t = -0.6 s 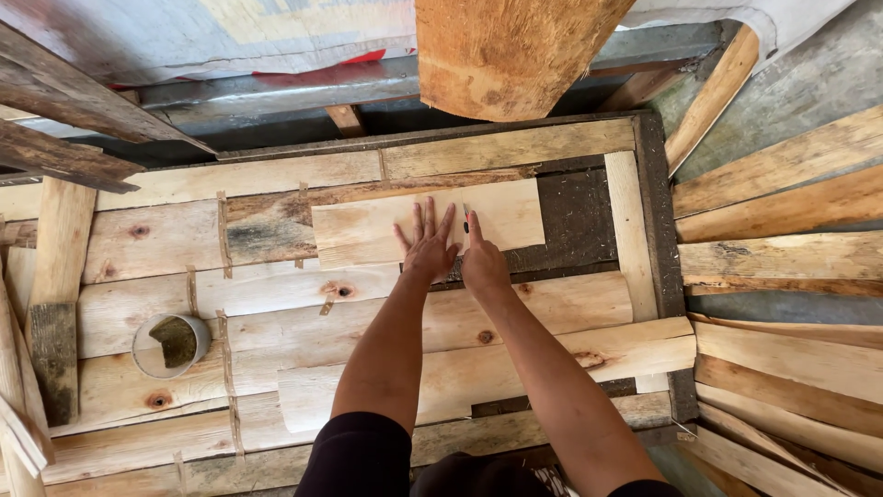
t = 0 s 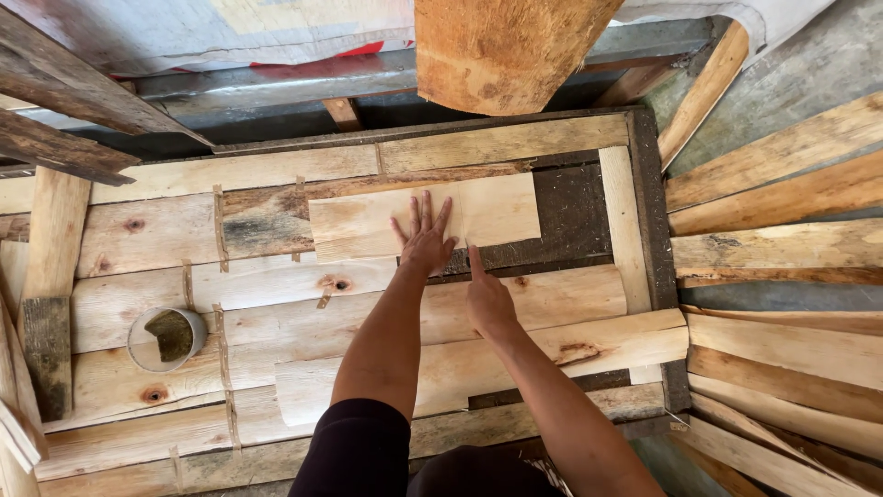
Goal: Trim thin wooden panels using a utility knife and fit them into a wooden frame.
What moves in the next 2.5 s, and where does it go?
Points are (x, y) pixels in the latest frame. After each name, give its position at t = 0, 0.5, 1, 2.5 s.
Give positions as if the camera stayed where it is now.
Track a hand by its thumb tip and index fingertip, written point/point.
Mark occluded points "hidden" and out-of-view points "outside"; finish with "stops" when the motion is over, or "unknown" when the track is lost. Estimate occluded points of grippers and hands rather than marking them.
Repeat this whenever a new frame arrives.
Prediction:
red and black utility knife: (469, 254) (475, 231) (464, 202) (463, 223)
right hand: (474, 285)/(478, 245) (479, 260)/(486, 221) (468, 226)/(475, 190) (466, 249)/(473, 209)

